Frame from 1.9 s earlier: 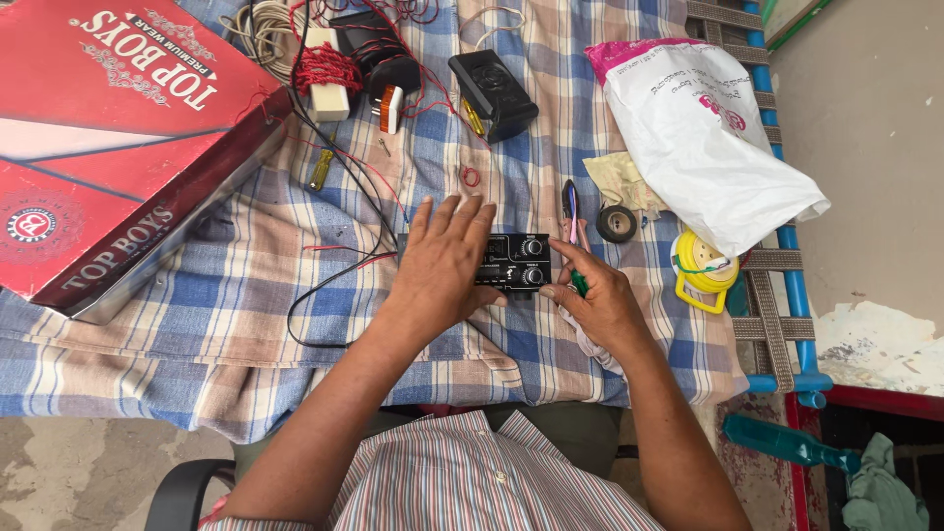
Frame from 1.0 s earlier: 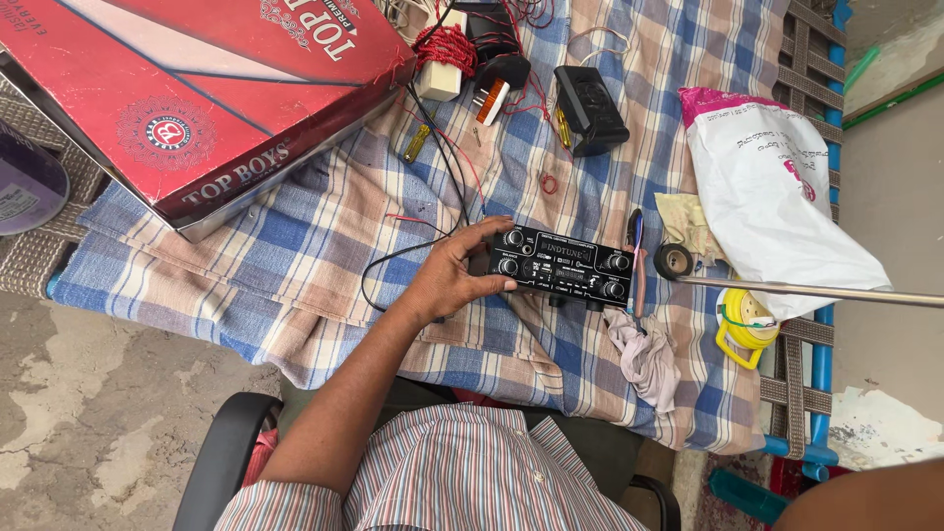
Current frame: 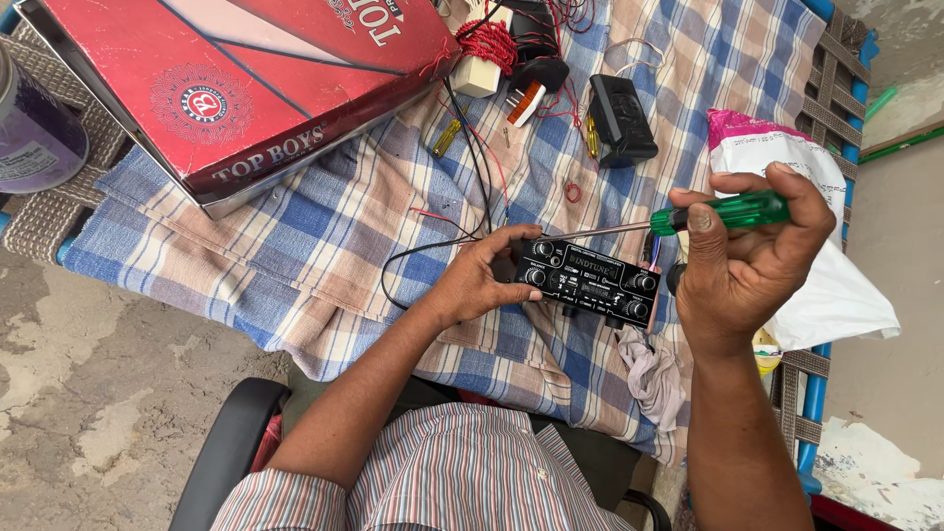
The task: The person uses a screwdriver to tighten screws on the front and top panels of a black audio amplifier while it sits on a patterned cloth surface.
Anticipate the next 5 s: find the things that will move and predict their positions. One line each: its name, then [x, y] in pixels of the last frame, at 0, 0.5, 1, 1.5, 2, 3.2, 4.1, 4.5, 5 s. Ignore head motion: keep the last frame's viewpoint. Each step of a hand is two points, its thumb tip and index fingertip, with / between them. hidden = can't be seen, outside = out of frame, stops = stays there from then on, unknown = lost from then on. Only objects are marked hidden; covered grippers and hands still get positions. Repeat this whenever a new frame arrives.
black audio amplifier: [587, 282] [586, 283] [584, 281] [580, 279] [569, 275] [573, 276] stops
green-handled screwdriver: [681, 220] [671, 214] [651, 214] [619, 220] [587, 211] [582, 214] [588, 209] [585, 215] [595, 213]
right hand: [697, 207]/[769, 183] [687, 200]/[753, 175] [625, 219]/[702, 181] [608, 219]/[653, 183] [548, 210]/[592, 167] [568, 202]/[600, 168] [596, 192]/[612, 165] [603, 201]/[624, 173] [604, 207]/[622, 168]

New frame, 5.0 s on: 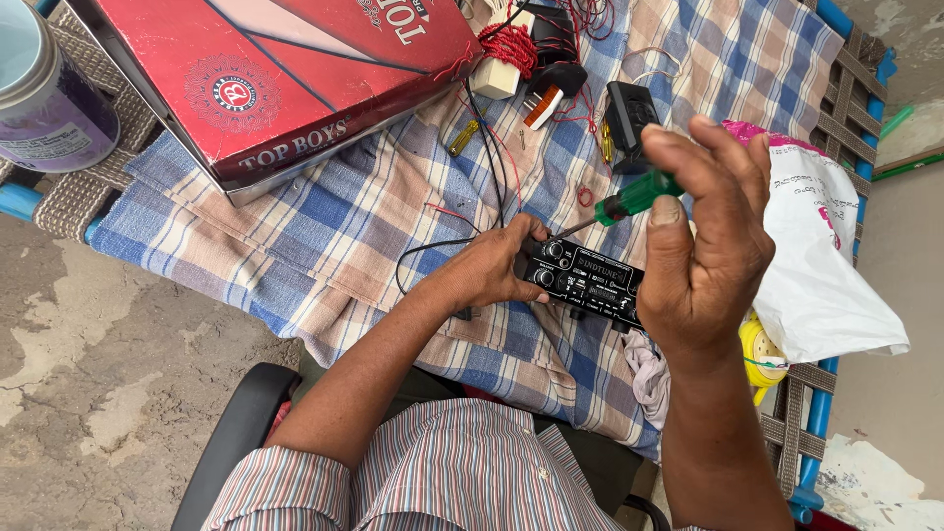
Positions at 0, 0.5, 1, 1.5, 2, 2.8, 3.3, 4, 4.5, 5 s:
black audio amplifier: [587, 282] [590, 280] [595, 288] [582, 284] [603, 291] [592, 295] [577, 304] [594, 310] [593, 308] [592, 296]
green-handled screwdriver: [618, 207] [626, 209] [836, 288] [741, 430] [731, 437] [725, 435] [703, 414] [761, 323] [753, 319] [662, 327]
left hand: [546, 306]/[540, 235] [544, 295]/[542, 235] [537, 266]/[547, 241] [536, 252]/[541, 244] [590, 296]/[591, 285] [593, 282]/[612, 239] [597, 280]/[617, 226] [549, 336]/[590, 250] [550, 335]/[587, 247] [564, 323]/[595, 231]
right hand: [628, 200]/[647, 163] [620, 199]/[659, 168] [865, 274]/[928, 232] [593, 330]/[616, 255] [589, 325]/[609, 262] [594, 308]/[610, 278] [604, 285]/[610, 280] [744, 314]/[752, 309] [741, 308]/[751, 300] [613, 346]/[654, 277]

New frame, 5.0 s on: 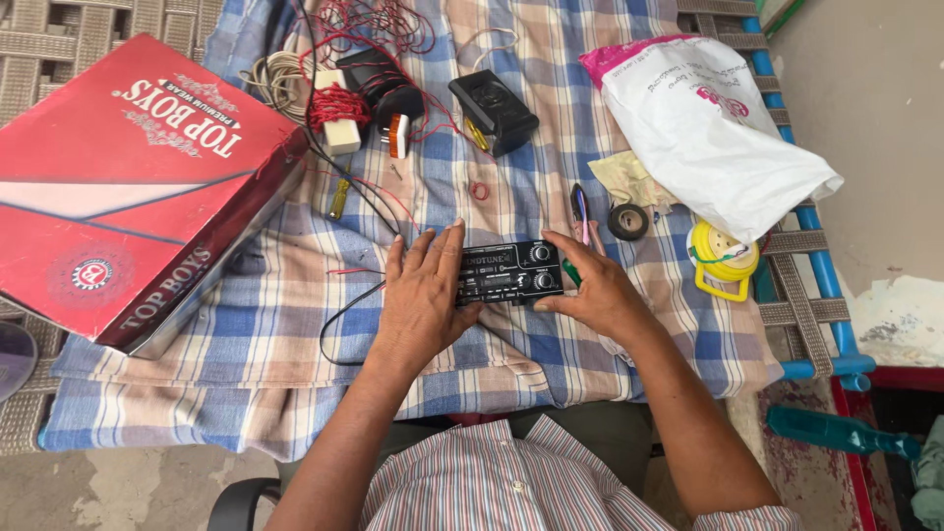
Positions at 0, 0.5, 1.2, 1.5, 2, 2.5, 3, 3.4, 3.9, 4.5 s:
black audio amplifier: [491, 274] [491, 269] [479, 260] stops
green-handled screwdriver: [572, 273] [581, 268] [488, 280] [476, 267] [477, 263] [437, 257] [399, 242] [389, 260] [357, 254] [361, 266]
left hand: [479, 310]/[455, 218] [444, 312]/[435, 246] [444, 293]/[434, 268] [443, 294]/[433, 276] [444, 294]/[435, 276] [446, 294]/[436, 276] [445, 296]/[435, 277] [446, 293]/[434, 273] [443, 296]/[432, 274] [447, 300]/[427, 279]
right hand: [535, 310]/[546, 230] [549, 302]/[560, 223] [503, 280]/[548, 254] [486, 266]/[527, 236] [488, 262]/[523, 230] [431, 258]/[451, 206] [399, 230]/[396, 166] [382, 265]/[377, 222] [359, 253]/[342, 202] [370, 255]/[365, 215]

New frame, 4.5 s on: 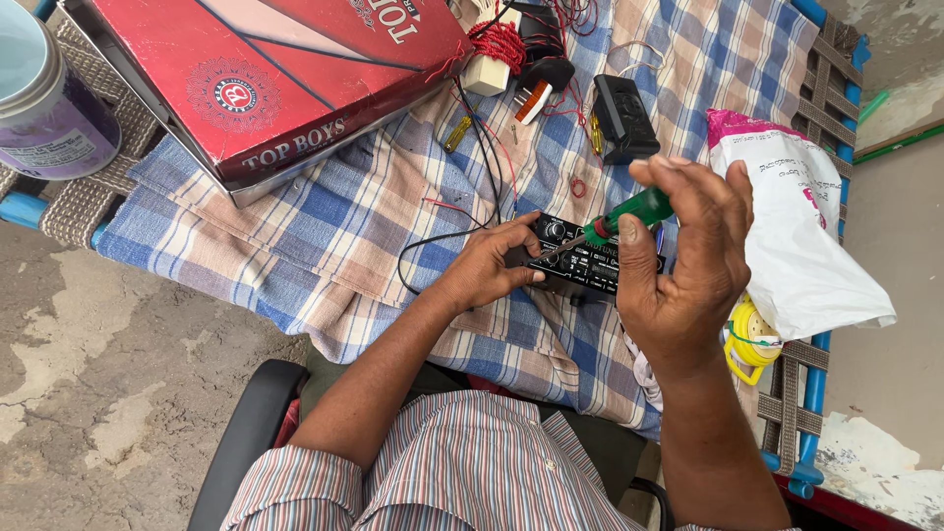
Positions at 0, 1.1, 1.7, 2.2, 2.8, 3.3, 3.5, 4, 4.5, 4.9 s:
green-handled screwdriver: [611, 226] [613, 231] [618, 232] [619, 228] [622, 230] [823, 275] [687, 300] [584, 304] [544, 282] [601, 311]
left hand: [541, 284]/[533, 258] [544, 284]/[535, 260] [543, 280]/[533, 257] [536, 268]/[539, 255] [534, 266]/[535, 254] [534, 263]/[534, 256] [533, 267]/[533, 258] [524, 264]/[529, 255] stops
right hand: [622, 220]/[652, 182] [636, 224]/[644, 200] [644, 237]/[650, 203] [621, 220]/[652, 188] [635, 230]/[674, 182] [761, 271]/[799, 235] [639, 316]/[678, 250] [564, 298]/[570, 278] [531, 270]/[537, 253] [576, 299]/[587, 291]

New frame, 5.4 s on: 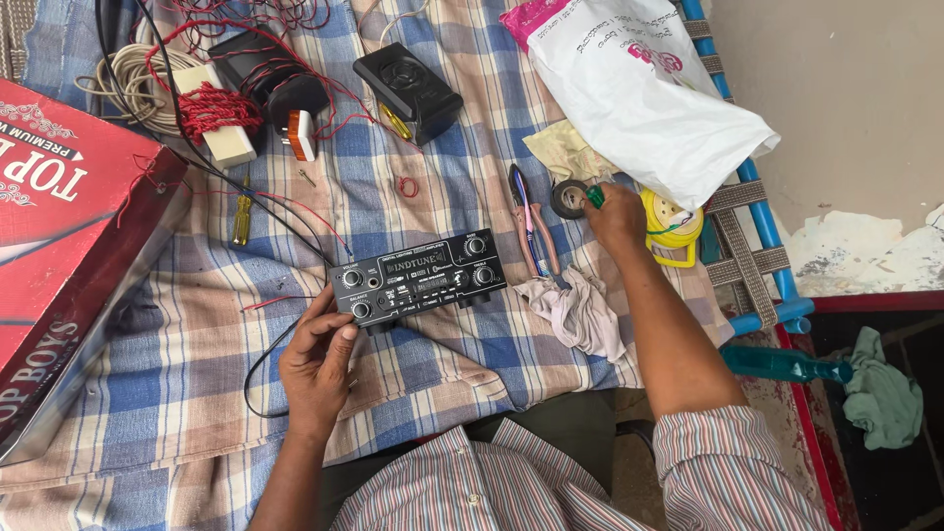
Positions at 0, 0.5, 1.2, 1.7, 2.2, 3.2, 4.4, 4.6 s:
black audio amplifier: [417, 280] [418, 275] [422, 273] [461, 272] [436, 276] [426, 288] stops
green-handled screwdriver: [596, 196] [583, 218] [513, 250] [483, 259] [663, 210] [430, 233] [335, 285] [332, 287]
left hand: [352, 330]/[351, 319] [350, 325]/[335, 302] [436, 325]/[418, 236] [431, 320]/[395, 246] [399, 331]/[349, 247] [389, 341]/[376, 269] [379, 340]/[361, 277] [382, 339]/[361, 279]
right hand: [584, 202]/[593, 198] [543, 248]/[550, 192] [482, 299]/[467, 225] [415, 318]/[407, 251] [616, 202]/[669, 117] [422, 224]/[485, 167] [332, 286]/[322, 236] [323, 293]/[308, 247]

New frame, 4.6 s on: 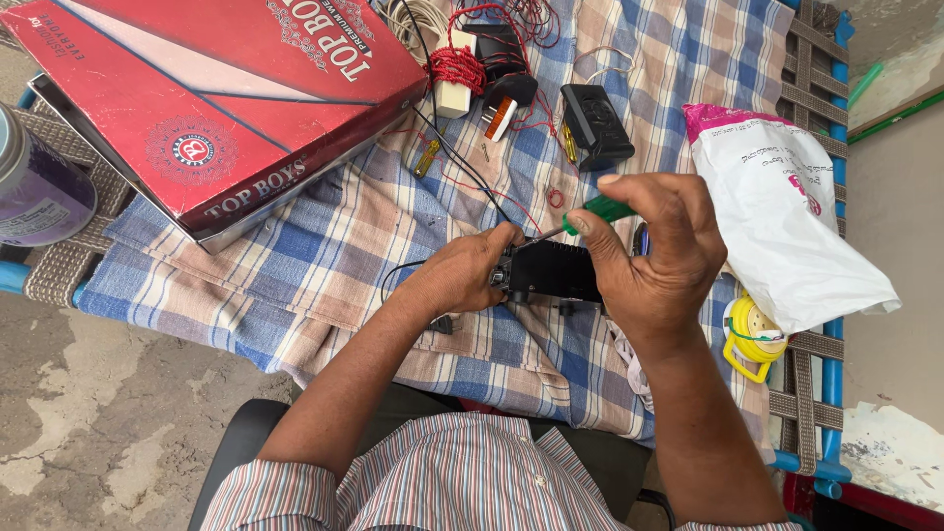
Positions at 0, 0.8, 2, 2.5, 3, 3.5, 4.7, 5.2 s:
green-handled screwdriver: [587, 217] [584, 202] [584, 207] [589, 211] [671, 213] [561, 236] [704, 291] [875, 338]
left hand: [502, 300]/[516, 242] [501, 305]/[515, 243] [502, 302]/[515, 243] [503, 300]/[517, 241] [502, 296]/[518, 237] [502, 302]/[512, 231] [494, 310]/[526, 245] [517, 301]/[534, 257]
right hand: [564, 221]/[604, 178] [579, 192]/[604, 154] [577, 201]/[603, 158] [577, 204]/[611, 161] [633, 212]/[625, 194] [521, 261]/[528, 244] [697, 288]/[701, 278] [865, 287]/outside

